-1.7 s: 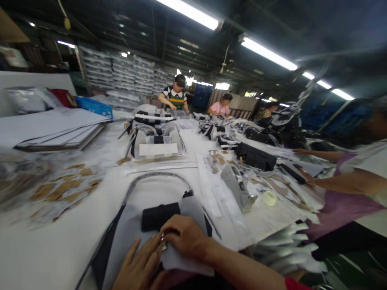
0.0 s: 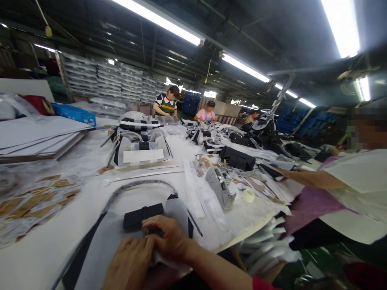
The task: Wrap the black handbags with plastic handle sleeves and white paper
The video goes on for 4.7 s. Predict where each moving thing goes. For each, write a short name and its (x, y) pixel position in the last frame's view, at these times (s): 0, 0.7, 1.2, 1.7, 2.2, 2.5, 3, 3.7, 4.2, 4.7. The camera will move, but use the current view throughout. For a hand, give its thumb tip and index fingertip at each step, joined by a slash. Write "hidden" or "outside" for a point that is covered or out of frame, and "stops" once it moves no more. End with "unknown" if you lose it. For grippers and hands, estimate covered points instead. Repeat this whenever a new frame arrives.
white wrapping paper sheet: (136, 248) (146, 243) stops
left hand: (143, 255)/(153, 249) (149, 234)/(146, 239) (146, 236)/(144, 241) (146, 234)/(144, 239) (141, 226)/(143, 227) (142, 230)/(146, 232) (142, 231)/(147, 232) (142, 233)/(146, 237) stops
right hand: (150, 240)/(143, 227) (152, 231)/(153, 217) (148, 218)/(153, 225) (147, 222)/(146, 228) (141, 229)/(147, 233) (140, 233)/(147, 235) (144, 228)/(150, 226) (141, 229)/(151, 229) stops

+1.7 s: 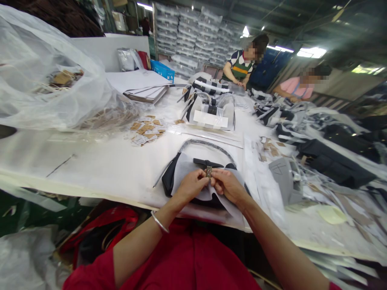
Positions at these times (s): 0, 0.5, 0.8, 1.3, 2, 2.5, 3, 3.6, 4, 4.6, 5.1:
left hand: (208, 180)/(205, 182) (206, 173)/(205, 174) (205, 176)/(207, 178) (205, 176)/(208, 179) (205, 177)/(207, 182) (205, 178)/(208, 182) (205, 178)/(208, 182) (206, 177)/(208, 181) (205, 176)/(207, 179) (205, 178)/(208, 182) (205, 178)/(206, 183)
right hand: (212, 173)/(209, 176) (207, 175)/(209, 180) (205, 177)/(207, 181) (208, 175)/(210, 176) stops

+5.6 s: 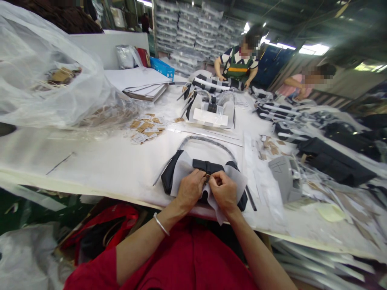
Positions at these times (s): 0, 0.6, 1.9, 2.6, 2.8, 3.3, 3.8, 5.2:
left hand: (204, 177)/(206, 181) (204, 176)/(207, 180) (206, 170)/(199, 168) (205, 172)/(203, 168) (205, 170)/(203, 172) (203, 174)/(205, 173) (206, 177)/(206, 175) (209, 176)/(204, 177)
right hand: (213, 178)/(212, 180) (211, 176)/(211, 177) (208, 178)/(205, 171) (207, 178)/(207, 169) (208, 178)/(206, 171) (206, 178)/(210, 173) (207, 178)/(212, 173) (210, 175)/(208, 176)

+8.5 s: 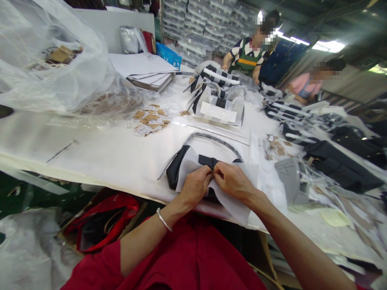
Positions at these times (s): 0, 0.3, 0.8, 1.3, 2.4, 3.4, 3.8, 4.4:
white wrapping paper sheet: (214, 184) (213, 183) (215, 183) (216, 182) (217, 170) (215, 172) (212, 177) (214, 176)
left hand: (209, 175)/(211, 179) (210, 175)/(211, 174) (212, 175)/(217, 174) (209, 167)/(211, 170) (211, 171)/(209, 177) (212, 181)/(213, 178) (212, 183)/(210, 180) (212, 190)/(211, 175)
right hand: (218, 173)/(217, 176) (217, 175)/(217, 177) (218, 178)/(220, 180) (222, 180)/(222, 181) (276, 230)/(271, 225) (219, 146)/(215, 145) (221, 171)/(216, 168) (219, 154)/(220, 146)

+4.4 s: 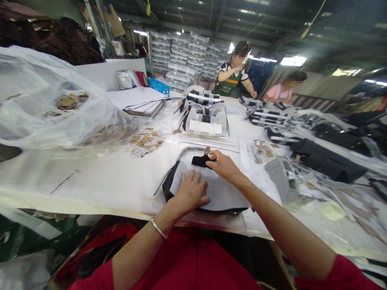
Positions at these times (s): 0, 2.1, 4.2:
white wrapping paper sheet: (207, 185) (199, 184) (198, 189)
left hand: (208, 199)/(206, 185) (195, 171)/(197, 172) (186, 163)/(186, 161)
right hand: (209, 163)/(209, 156) (201, 168)/(205, 153) (199, 182)/(201, 178)

